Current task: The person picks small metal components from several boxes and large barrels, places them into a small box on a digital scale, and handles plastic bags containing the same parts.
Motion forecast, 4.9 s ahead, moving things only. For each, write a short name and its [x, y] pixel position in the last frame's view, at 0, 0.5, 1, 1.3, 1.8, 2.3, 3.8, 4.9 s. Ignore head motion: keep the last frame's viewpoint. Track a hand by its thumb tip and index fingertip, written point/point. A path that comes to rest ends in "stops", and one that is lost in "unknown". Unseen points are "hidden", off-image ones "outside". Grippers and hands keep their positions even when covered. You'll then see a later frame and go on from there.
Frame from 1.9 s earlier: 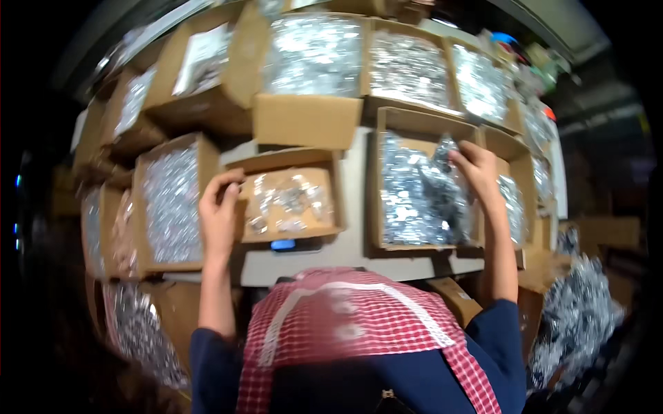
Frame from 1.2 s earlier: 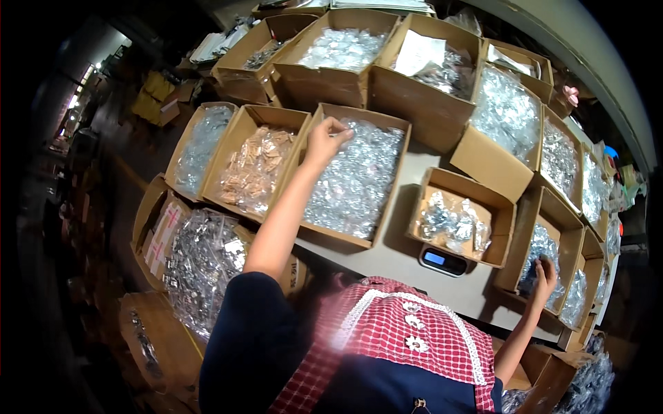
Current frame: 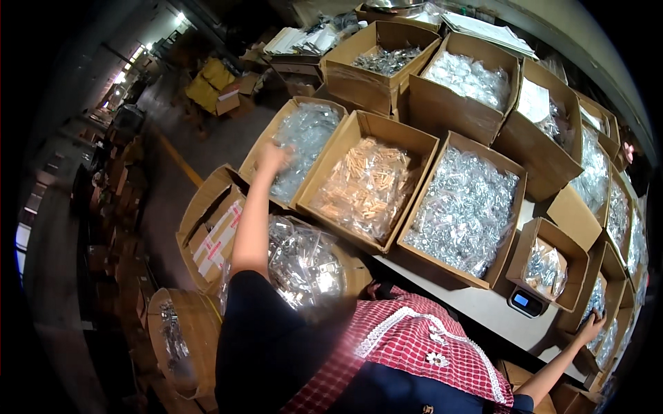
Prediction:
bunch of small bags of dowels and screws: [284, 157] [283, 154] [545, 239] hidden hidden hidden hidden [569, 282]
large zip bag of metal brackets: hidden hidden hidden hidden hidden [177, 334] [153, 325] [501, 283]
left hand: [293, 145]/[288, 149] [288, 129]/[293, 130] [547, 214]/[538, 217] [447, 265]/[453, 257] [185, 351]/[183, 343] [176, 347]/[174, 347] [137, 332]/[137, 326] [561, 244]/[543, 254]
right hand: [596, 314]/[604, 309] [593, 312]/[599, 307] [595, 309]/[601, 304] [588, 304]/[595, 296] [506, 311]/[518, 296] [435, 326]/[445, 308] [408, 353]/[411, 355] [530, 342]/[536, 299]

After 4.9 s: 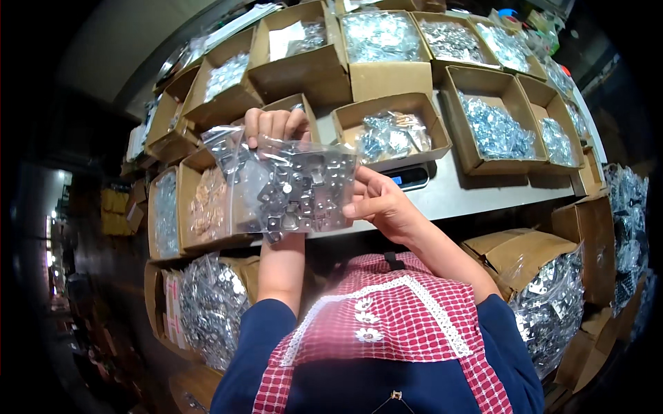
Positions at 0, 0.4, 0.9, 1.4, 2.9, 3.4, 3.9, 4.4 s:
small open cardboard box: [392, 132] [392, 132] [392, 132] [392, 132] [521, 71] [575, 103] [581, 109] [618, 139]
large zip bag of metal brackets: [293, 188] [368, 151] [392, 137] [392, 137] [520, 78] [570, 110] [572, 112] [609, 141]
left hand: [242, 126]/[251, 144] [324, 80]/[337, 85] [250, 151]/[251, 136] [266, 141]/[269, 130] [348, 70]/[339, 67] [487, 89]/[478, 83] [561, 97]/[559, 105] [590, 103]/[590, 124]
right hand: [348, 208]/[334, 171] [399, 132]/[381, 122] [478, 101]/[481, 94] [488, 108]/[486, 100] [561, 125]/[549, 117] [583, 141]/[574, 134] [589, 157]/[572, 152] [626, 178]/[620, 168]

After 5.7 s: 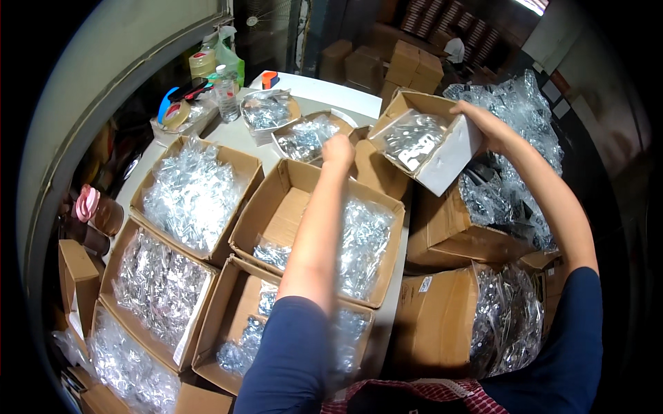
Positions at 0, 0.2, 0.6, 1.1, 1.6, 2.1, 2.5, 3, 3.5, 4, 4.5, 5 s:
small open cardboard box: [425, 140] [425, 146] [415, 153] [416, 138] [412, 134] [455, 118] [532, 155] [564, 183] outside outside outside outside
large zip bag of metal brackets: [412, 139] [396, 152] [380, 160] [384, 168] [384, 168] [384, 168] [384, 168] [384, 168] [384, 168] hidden hidden hidden
right hand: [453, 106]/[452, 114] [432, 104]/[433, 112] [394, 116]/[405, 114] [393, 116]/[393, 99] [388, 118]/[390, 104] [472, 103]/[466, 69] [560, 190]/[574, 140] [600, 215]/[606, 172] [406, 325]/[366, 268] outside/[248, 404] [274, 350]/[264, 333] [300, 334]/[284, 328]

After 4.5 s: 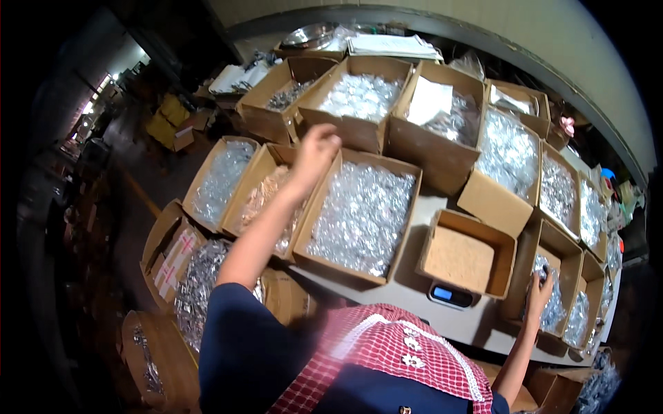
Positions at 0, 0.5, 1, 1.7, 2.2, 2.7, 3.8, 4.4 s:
bunch of small bags of metal and white parts: hidden [304, 90] [301, 56] [386, 62] [438, 128] [435, 129] [436, 115] [473, 207]
left hand: [338, 139]/[333, 130] [308, 83]/[307, 81] [297, 47]/[303, 46] [390, 53]/[392, 58] [440, 136]/[438, 134] [435, 134]/[439, 130] [449, 88]/[449, 101] [482, 221]/[486, 217]
right hand: [537, 277]/[544, 270] [537, 294]/[542, 283] [538, 302]/[545, 291] [533, 289]/[541, 279] [530, 285]/[540, 276] [529, 281]/[538, 274] stops

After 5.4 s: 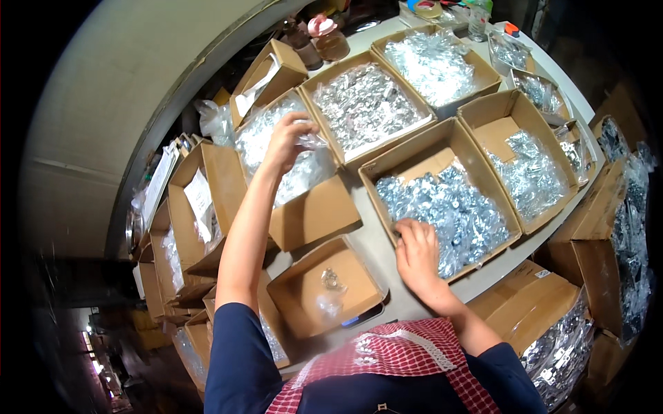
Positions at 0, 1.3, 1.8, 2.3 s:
small clear bag of silver hardware: [310, 142] [345, 268] [342, 276] [342, 276]
small clear bags of silver screws: hidden [436, 72] [498, 149] [397, 207]
left hand: [308, 124]/[309, 121] [334, 265]/[342, 256] [335, 260]/[336, 248] [314, 267]/[336, 261]
right hand: [404, 243]/[400, 230] [434, 63]/[432, 64] [484, 135]/[485, 134] [404, 189]/[407, 195]

